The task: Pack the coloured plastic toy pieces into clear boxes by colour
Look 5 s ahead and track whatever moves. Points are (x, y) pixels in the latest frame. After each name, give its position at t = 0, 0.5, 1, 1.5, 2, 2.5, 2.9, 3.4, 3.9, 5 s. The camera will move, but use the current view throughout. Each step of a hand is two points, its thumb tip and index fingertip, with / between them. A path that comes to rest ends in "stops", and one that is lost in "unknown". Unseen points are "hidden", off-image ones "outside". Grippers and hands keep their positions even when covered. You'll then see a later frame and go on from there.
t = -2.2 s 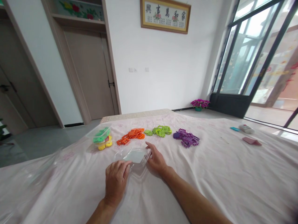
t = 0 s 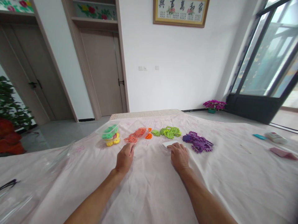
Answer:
clear plastic box: (137, 137) (138, 129) (139, 134) (143, 143) (126, 139) (124, 141) (104, 153) (101, 165) stops
clear lid with label: (171, 145) (169, 144) (169, 145) (169, 145) (168, 145) (172, 143) (170, 137) (167, 136) (161, 139) (147, 126)
light orange square piece: hidden hidden hidden (156, 139) (156, 139) (156, 139) (156, 139) (156, 139) (154, 140) (141, 147)
pile of orange toy pieces: (139, 134) (139, 134) (144, 135) (147, 152) (146, 154) (146, 154) (146, 154) (146, 154) (147, 154) (148, 155)
left hand: (132, 148)/(135, 146) (138, 132)/(136, 129) (137, 139)/(135, 135) (132, 151)/(139, 148) (127, 144)/(131, 143) (126, 147)/(130, 144) (103, 163)/(113, 152) (136, 171)/(139, 157) (135, 149)/(132, 144) (130, 145)/(130, 142)
right hand: (173, 151)/(168, 148) (170, 152)/(165, 149) (169, 152)/(164, 149) (170, 152)/(165, 149) (171, 152)/(165, 148) (172, 147)/(168, 144) (177, 142)/(175, 137) (177, 145)/(174, 140) (171, 143)/(165, 141) (153, 128)/(150, 126)

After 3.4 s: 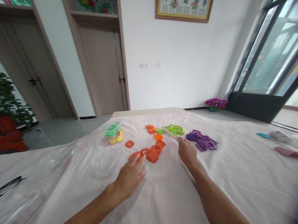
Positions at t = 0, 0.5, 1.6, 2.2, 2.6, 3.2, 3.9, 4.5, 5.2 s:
clear lid with label: (171, 134) (165, 137) (149, 124) (147, 136) (159, 140) (176, 142) (185, 154) (189, 156) (191, 156)
orange round gear piece: hidden hidden (153, 159) (153, 159) (153, 159) (154, 173) (150, 164) (147, 157) (147, 157)
light orange square piece: (159, 138) (158, 138) (148, 145) (148, 145) (148, 145) (169, 169) (160, 155) (156, 148) (156, 148)
pile of orange toy pieces: (150, 152) (151, 152) (152, 153) (152, 153) (160, 164) (154, 161) (149, 152) (147, 151) (147, 151)
left hand: (141, 169)/(144, 155) (139, 147)/(135, 142) (134, 143)/(134, 140) (132, 142)/(131, 139) (141, 150)/(144, 147) (192, 206)/(191, 188) (148, 171)/(149, 157) (139, 171)/(138, 159) (134, 172)/(135, 160)
right hand: (181, 143)/(178, 139) (176, 141)/(169, 140) (156, 126)/(153, 124) (160, 135)/(154, 137) (172, 139)/(169, 140) (186, 149)/(184, 142) (196, 156)/(195, 149) (206, 158)/(204, 157) (209, 157)/(209, 158)

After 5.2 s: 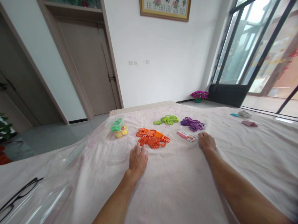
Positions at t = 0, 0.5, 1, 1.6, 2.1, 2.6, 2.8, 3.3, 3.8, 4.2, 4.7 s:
clear plastic box: (117, 151) (117, 151) (117, 151) (117, 151) (127, 149) (131, 148) (132, 147) (134, 147) (143, 147) (146, 149) (136, 149)
orange round gear piece: (153, 142) (153, 142) (153, 142) (153, 142) (153, 142) (153, 142) (153, 142) (156, 140) (155, 129) (142, 140) (142, 140)
left hand: (146, 154)/(144, 146) (146, 155)/(147, 148) (142, 152)/(148, 147) (112, 144)/(107, 139) (117, 149)/(117, 145) unknown
right hand: (200, 134)/(200, 136) (200, 134)/(200, 136) (200, 134)/(199, 136) (201, 133)/(198, 134) (166, 142)/(166, 139) (168, 137)/(164, 135) (164, 137)/(160, 135) (155, 141)/(153, 141) (159, 130)/(156, 126) (156, 133)/(151, 130) (148, 138)/(146, 135)

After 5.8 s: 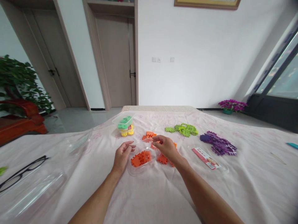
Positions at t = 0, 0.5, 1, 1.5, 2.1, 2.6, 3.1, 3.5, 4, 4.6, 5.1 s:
clear plastic box: (142, 161) (143, 159) (146, 159) (147, 165) (148, 163) (148, 164) (148, 163) (151, 161) (149, 157) stops
light orange square piece: hidden (170, 144) (171, 135) (145, 150) (142, 154) stops
orange round gear piece: hidden hidden hidden hidden hidden (161, 141) (161, 141) (161, 140) (167, 144) (141, 160) (140, 160)
left hand: (132, 147)/(132, 143) (131, 145)/(131, 142) (133, 146)/(136, 143) (137, 147)/(141, 146) (136, 148)/(141, 146) (139, 151)/(144, 153) (139, 150)/(144, 154) (139, 151)/(144, 154) (136, 150)/(141, 151) stops
right hand: (154, 143)/(152, 140) (173, 144)/(174, 142) (174, 135)/(173, 134) (151, 148)/(149, 150) (152, 150)/(149, 148) (145, 164)/(146, 165) (153, 160)/(151, 161) (162, 143)/(158, 144) (166, 146)/(167, 144) (144, 160)/(152, 167) (151, 148)/(153, 154)

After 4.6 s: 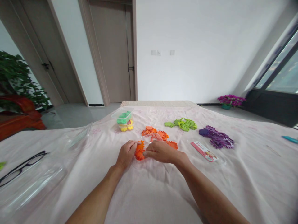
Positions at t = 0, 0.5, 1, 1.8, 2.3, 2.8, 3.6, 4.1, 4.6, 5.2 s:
orange lattice piece: hidden hidden (174, 154) (175, 155) (174, 152) (144, 150) (142, 156) stops
orange toothed plate piece: hidden hidden hidden (163, 155) (163, 155) (163, 155) (163, 155) (163, 155) (163, 157) (161, 140)
left hand: (136, 144)/(141, 145) (136, 144)/(141, 144) (135, 145)/(140, 145) (131, 146)/(135, 145) (131, 146)/(136, 145) (135, 144)/(140, 143) (138, 148)/(141, 146) (130, 147)/(134, 145) (130, 146)/(134, 145) (133, 148)/(138, 148)
right hand: (144, 154)/(152, 160) (151, 142)/(153, 148) (168, 148)/(169, 142) (177, 153)/(172, 148) (176, 151)/(174, 147) (149, 147)/(148, 141) (166, 154)/(169, 145) (171, 146)/(169, 145) (162, 161)/(162, 151) (160, 142)/(159, 138)

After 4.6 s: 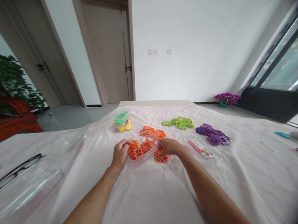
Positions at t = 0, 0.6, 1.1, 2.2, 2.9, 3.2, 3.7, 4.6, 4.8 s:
clear plastic box: (142, 151) (145, 156) (145, 158) (148, 157) (147, 157) (147, 157) (146, 156) (141, 153) (141, 153)
light orange square piece: (134, 144) (134, 144) (134, 144) (141, 147) (140, 147) (139, 147) (135, 146) stops
orange toothed plate piece: (160, 156) (158, 140) (148, 156) (152, 154) stops
light orange square piece: hidden hidden (158, 134) (159, 134) (152, 133) (149, 144) (147, 142) stops
left hand: (128, 146)/(132, 145) (131, 148)/(136, 147) (132, 149)/(137, 148) (138, 153)/(138, 160) (136, 153)/(141, 155) (136, 152)/(140, 155) (132, 147)/(137, 145) (124, 143)/(126, 141) (125, 143)/(127, 141)
right hand: (160, 159)/(159, 150) (157, 141)/(156, 138) (154, 152)/(149, 151) (164, 137)/(165, 136) (158, 132)/(158, 132) (155, 140)/(153, 139) (160, 135)/(154, 134) (160, 138)/(159, 135) (163, 137)/(163, 134)

